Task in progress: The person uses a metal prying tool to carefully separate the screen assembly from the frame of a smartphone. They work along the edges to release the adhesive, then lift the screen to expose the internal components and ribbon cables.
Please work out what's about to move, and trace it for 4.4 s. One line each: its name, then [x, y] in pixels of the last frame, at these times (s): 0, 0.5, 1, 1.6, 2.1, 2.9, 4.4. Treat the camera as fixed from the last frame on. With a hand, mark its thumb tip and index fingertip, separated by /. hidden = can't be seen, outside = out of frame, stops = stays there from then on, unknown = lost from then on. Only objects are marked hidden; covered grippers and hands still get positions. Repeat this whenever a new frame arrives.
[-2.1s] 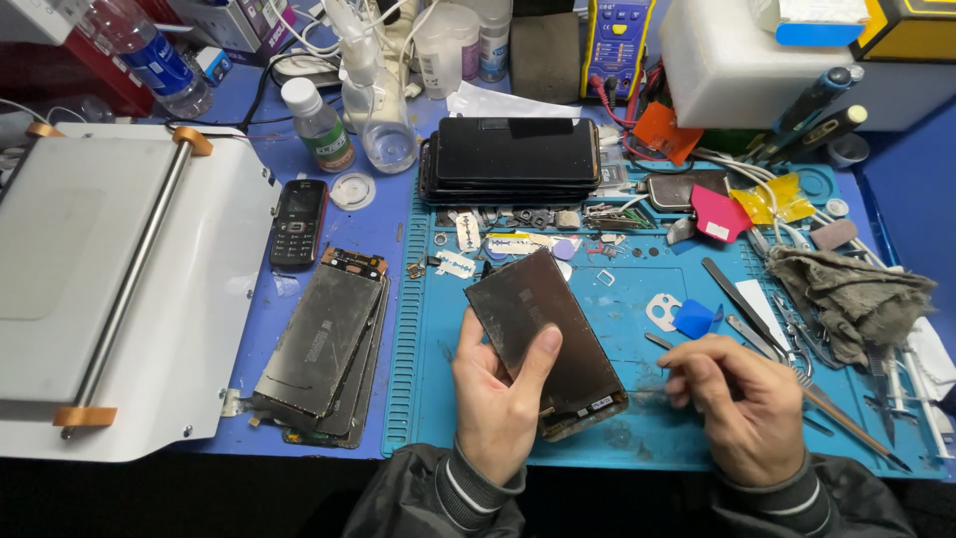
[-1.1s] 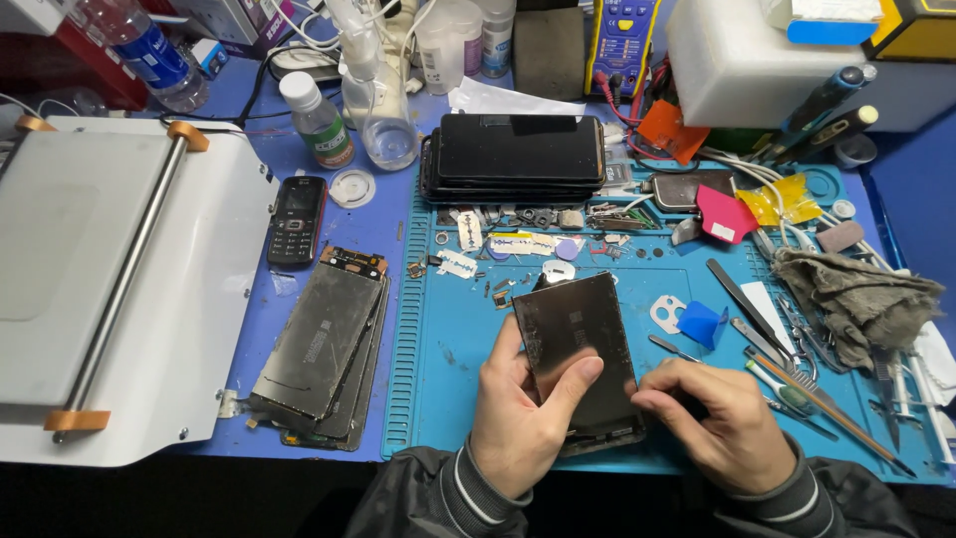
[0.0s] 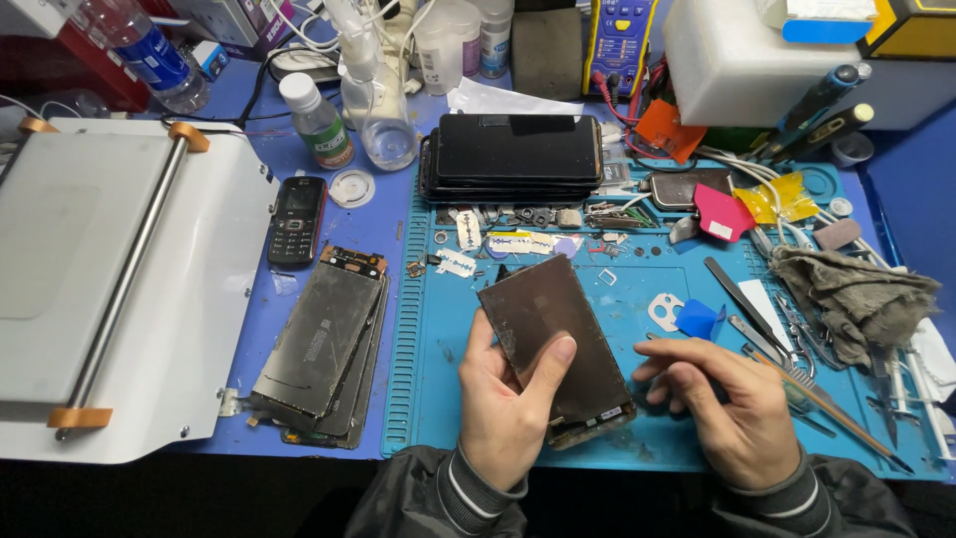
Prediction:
left hand: [570, 341]/[544, 304] [590, 354]/[562, 315] [582, 349]/[553, 314] [553, 331]/[523, 295] [575, 343]/[544, 302] [563, 336]/[531, 302] [617, 393]/[632, 383]
right hand: [674, 364]/[640, 346] [636, 396]/[638, 402] [641, 395]/[642, 401] [681, 365]/[641, 365] [630, 404]/[627, 399] [636, 399]/[643, 404] [674, 368]/[672, 377]

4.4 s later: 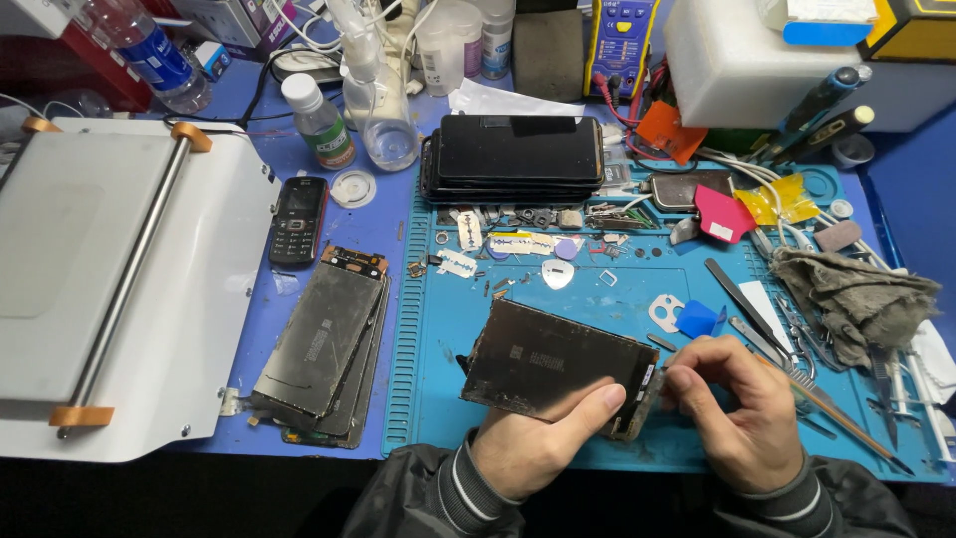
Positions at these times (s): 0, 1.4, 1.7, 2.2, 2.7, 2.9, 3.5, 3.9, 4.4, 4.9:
phone display panel with silver back: [559, 368] [527, 348] [523, 347] [520, 343] [520, 339] [520, 341] [550, 349] [558, 354] [560, 358] [554, 349]
stringy black adhesive strip: hidden [639, 372] [635, 372] [633, 368] [639, 357] [629, 347] hidden hidden hidden hidden
left hand: [618, 392]/[633, 383] [588, 358]/[589, 357] [578, 353]/[583, 349] [574, 350]/[575, 335] [574, 349]/[571, 342] [576, 349]/[582, 358] [613, 380]/[606, 360] [616, 383]/[611, 371] [613, 382]/[611, 367] [599, 365]/[593, 351]
right hand: [675, 368]/[673, 377] [662, 376]/[662, 384] [659, 377]/[660, 388] [659, 376]/[659, 383] [669, 357]/[672, 364] [671, 350]/[671, 338] [641, 383]/[642, 360] [638, 383]/[646, 384] [644, 385]/[657, 391] [648, 382]/[661, 392]

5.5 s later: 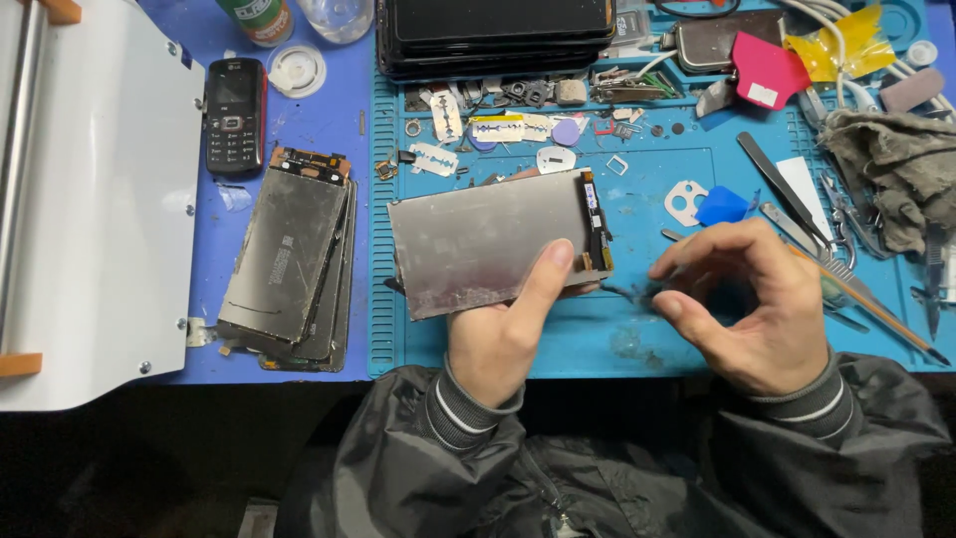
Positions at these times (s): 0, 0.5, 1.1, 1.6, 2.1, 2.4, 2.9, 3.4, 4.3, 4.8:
phone display panel with silver back: [499, 244] [553, 271] [613, 253] [633, 316] [590, 280] [564, 260] [538, 248] [539, 248] [575, 268] [554, 249]
stringy black adhesive strip: [633, 294] hidden hidden hidden [678, 279] [678, 281] [678, 282] [691, 264] [646, 293] [658, 291]
left hand: [564, 253]/[546, 220] [645, 331]/[572, 188] [560, 357]/[540, 170] [641, 313]/[616, 220] [590, 260]/[562, 206] [556, 241]/[521, 199] [519, 230]/[477, 192] [530, 234]/[476, 199] [581, 254]/[530, 208] [551, 239]/[494, 198]
right hand: [656, 289]/[689, 264] [637, 317]/[641, 288] [719, 241]/[731, 250] [718, 241]/[726, 247] [689, 247]/[694, 257] [696, 247]/[699, 258] [703, 250]/[710, 264] [735, 222]/[731, 216] [648, 294]/[648, 273] [674, 272]/[678, 279]

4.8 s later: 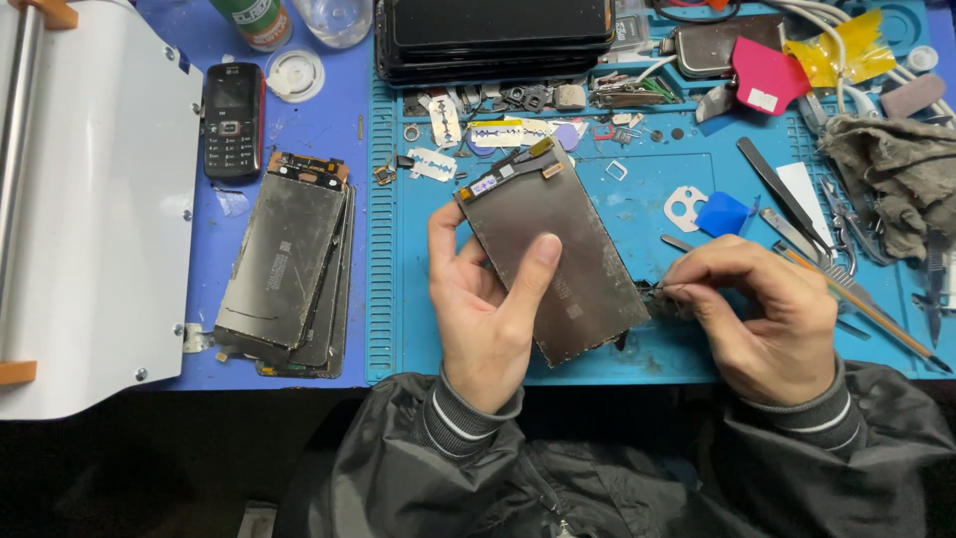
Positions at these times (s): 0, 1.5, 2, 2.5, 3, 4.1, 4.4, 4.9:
stringy black adhesive strip: [657, 294] [675, 248] [657, 275] [646, 310] [654, 306] [655, 302] [658, 289] [677, 283]
left hand: [550, 243]/[492, 201] [602, 266]/[510, 162] [590, 273]/[535, 195] [661, 326]/[664, 283] [638, 304]/[642, 300] [637, 309]/[644, 303] [627, 299]/[659, 287] [618, 316]/[675, 294]
right hand: [673, 276]/[677, 283] [693, 264]/[697, 243] [687, 274]/[685, 259] [677, 320]/[668, 299] [674, 309]/[656, 290] [655, 317]/[634, 277] [657, 305]/[672, 262] [668, 298]/[688, 264]

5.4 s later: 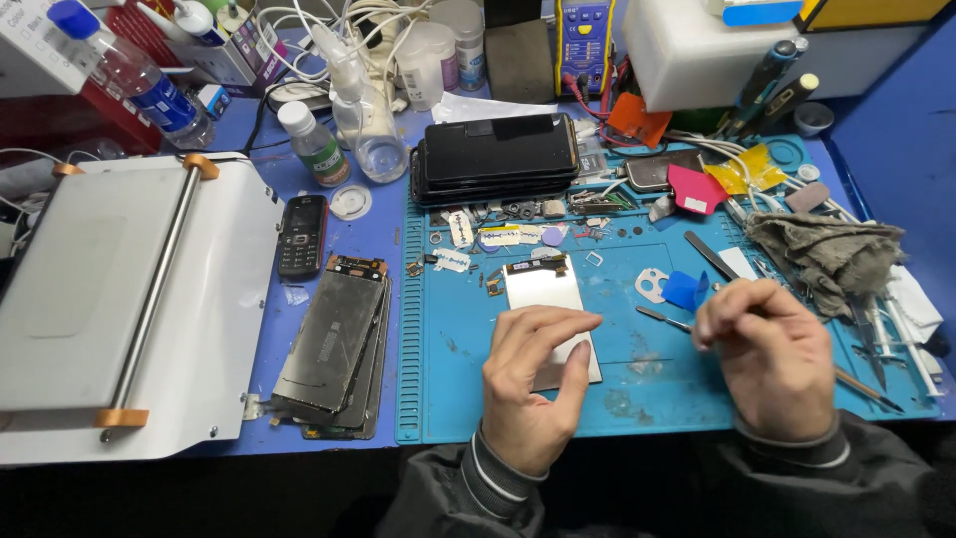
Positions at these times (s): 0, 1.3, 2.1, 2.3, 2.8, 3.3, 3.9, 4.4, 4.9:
phone display panel with silver back: [551, 320] [551, 320] [551, 320] [551, 320] [544, 315] [556, 313] [583, 332] [601, 353] [565, 377]
left hand: [584, 341]/[598, 323] [549, 335]/[528, 310] [515, 342]/[515, 320] [504, 351]/[504, 332] [516, 269]/[507, 258] [506, 256]/[521, 256] [575, 304]/[566, 287] [618, 346]/[595, 330] [598, 362]/[584, 335]
right hand: [738, 319]/[735, 319] outside [858, 515]/[828, 500] [791, 487]/[760, 474] [586, 378]/[582, 374] [607, 359]/[608, 323] [610, 383]/[613, 364] [644, 337]/[639, 323] [614, 356]/[613, 365]

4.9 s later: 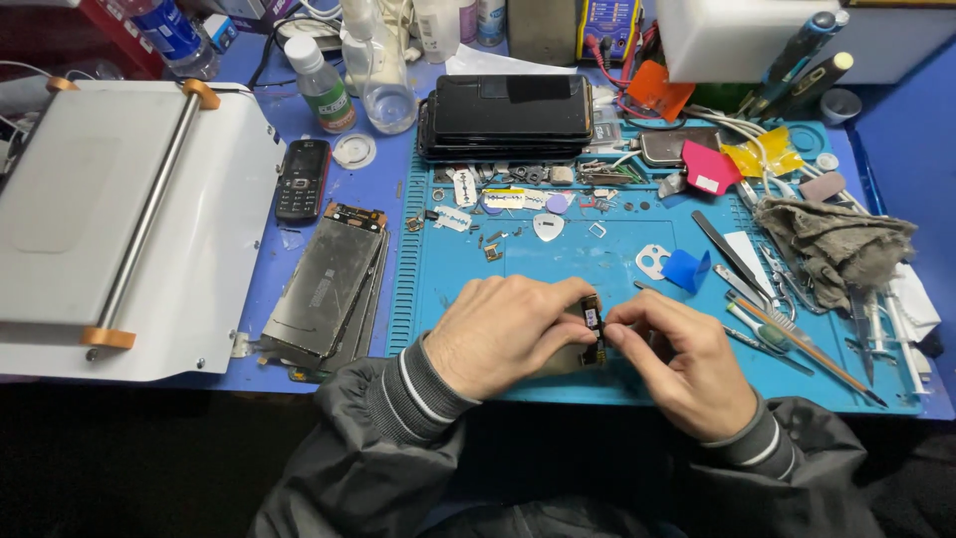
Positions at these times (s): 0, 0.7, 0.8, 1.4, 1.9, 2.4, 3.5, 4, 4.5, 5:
phone display panel with silver back: [560, 347] [559, 345] [557, 346] [508, 303] [539, 310] [547, 338] stops
small black tape scrap: hidden hidden hidden [637, 307] [652, 294] hidden hidden [689, 305] hidden hidden
left hand: [595, 333]/[583, 306] [601, 329]/[595, 293] [598, 329]/[594, 294] [534, 285]/[543, 237] [545, 254]/[553, 213] [552, 292]/[550, 253] [556, 298]/[556, 260] stops
right hand: [611, 329]/[610, 338] [618, 323]/[620, 332] [618, 324]/[618, 332] [644, 306]/[641, 313] [664, 293]/[653, 284] [674, 291]/[660, 275] [666, 294]/[653, 295] [699, 282]/[677, 269] [736, 270]/[712, 278] [712, 277]/[684, 281]

